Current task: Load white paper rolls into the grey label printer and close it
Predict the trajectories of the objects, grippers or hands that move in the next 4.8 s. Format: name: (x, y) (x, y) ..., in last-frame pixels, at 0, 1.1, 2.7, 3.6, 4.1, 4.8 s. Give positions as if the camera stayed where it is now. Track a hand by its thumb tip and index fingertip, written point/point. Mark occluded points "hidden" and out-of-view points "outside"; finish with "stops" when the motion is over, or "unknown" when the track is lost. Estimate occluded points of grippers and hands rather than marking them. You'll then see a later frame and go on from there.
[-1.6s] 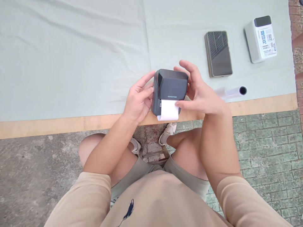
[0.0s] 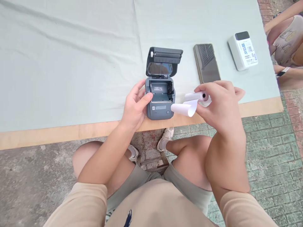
grey label printer: (160, 90) (161, 90) (162, 92) (160, 98) (162, 98) (161, 89)
white paper roll with small core: (196, 98) (189, 99) stops
white paper roll with wide black core: hidden (260, 79) (161, 96) (162, 111) (162, 111) (161, 95)
left hand: (153, 93)/(150, 79) (153, 93)/(150, 79) (158, 102)/(149, 80) (147, 97)/(148, 81) (149, 94)/(150, 80) (154, 95)/(149, 79)
right hand: (197, 102)/(194, 94) (241, 91)/(254, 76) (189, 67)/(192, 42) (169, 98)/(168, 78) (172, 104)/(167, 86) (169, 94)/(164, 91)

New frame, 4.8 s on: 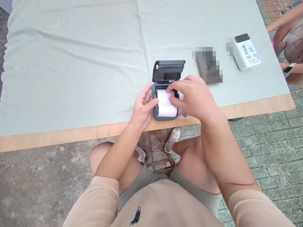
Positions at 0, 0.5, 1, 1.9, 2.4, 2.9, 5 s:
white paper roll with wide black core: (166, 98) (166, 101) (225, 85) (206, 92) stops
right hand: (173, 97)/(169, 94) (174, 98)/(163, 93) (219, 92)/(224, 82) (203, 100)/(205, 92) (208, 102)/(208, 87) (200, 84)/(213, 71) unknown

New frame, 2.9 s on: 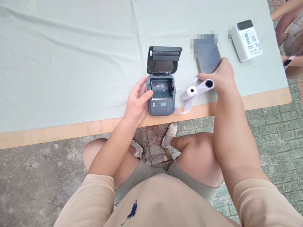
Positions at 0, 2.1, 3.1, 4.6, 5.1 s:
white paper roll with wide black core: (205, 86) (205, 86) (192, 117) (260, 54) (205, 72)
dark smartphone: (208, 57) hidden (204, 71) stops

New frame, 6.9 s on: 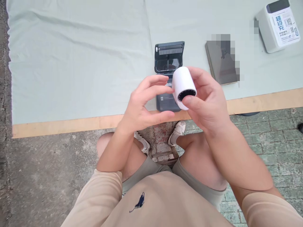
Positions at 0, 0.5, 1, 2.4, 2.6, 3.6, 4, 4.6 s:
grey label printer: (168, 81) (168, 81) (168, 81) hidden (159, 79) (160, 81) (158, 79) (160, 81)
white paper roll with wide black core: (184, 86) (162, 89) (202, 81) (177, 72) (177, 77) (161, 91) (158, 92) (160, 95)
left hand: (173, 112)/(172, 93) (156, 94)/(158, 99) (157, 86)/(160, 98) unknown
right hand: (181, 99)/(182, 72) (177, 103)/(175, 95) (189, 96)/(191, 81) (168, 84)/(177, 75) (170, 86)/(177, 76) (171, 90)/(167, 91) (179, 97)/(164, 101) (176, 68)/(169, 60)

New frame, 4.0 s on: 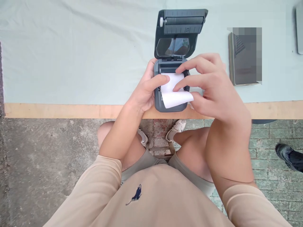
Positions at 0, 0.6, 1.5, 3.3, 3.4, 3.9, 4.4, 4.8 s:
grey label printer: (173, 69) (175, 72) (178, 76) (177, 64) (177, 62) (177, 69) (183, 65) (178, 64)
white paper roll with small core: (215, 88) (215, 88) (215, 88) (215, 88) (215, 88) (231, 89) (186, 70) (176, 70)
white paper roll with wide black core: (172, 84) (174, 89) (176, 94) (236, 66) (245, 62) stops
right hand: (193, 94)/(175, 96) (201, 58)/(194, 47) (183, 78)/(182, 49) (232, 78)/(243, 54) (242, 81)/(253, 55) (222, 97)/(224, 77) (190, 76)/(178, 61) (180, 82)/(181, 80)

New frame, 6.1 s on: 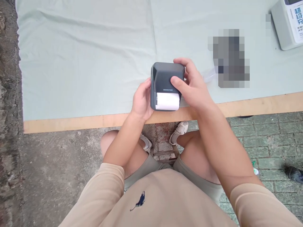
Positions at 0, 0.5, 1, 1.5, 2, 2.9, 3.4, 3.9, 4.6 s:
grey label printer: (168, 85) (166, 79) (175, 78) (170, 77) (169, 76) (171, 69) (172, 74) (172, 77) (168, 88)
white paper roll with small core: (168, 102) (166, 84) (175, 90) (203, 83) (201, 91) stops
white paper roll with wide black core: (213, 73) (213, 73) (213, 73) (213, 73) (213, 73) (177, 89) (172, 86) (170, 86) (166, 102)
left hand: (152, 77)/(163, 79) (148, 77)/(161, 78) (167, 89)/(171, 80) (160, 83)/(166, 80) (158, 81)/(165, 80) (161, 82)/(165, 81) (162, 83)/(165, 77) (162, 86)/(166, 80) (160, 82)/(167, 82)
right hand: (171, 80)/(173, 62) (185, 69)/(194, 66) (178, 91)/(173, 83) (203, 96)/(196, 83) (207, 99)/(206, 80) (186, 97)/(185, 79) (173, 85)/(171, 80) (203, 49)/(205, 24) (172, 86)/(167, 71)

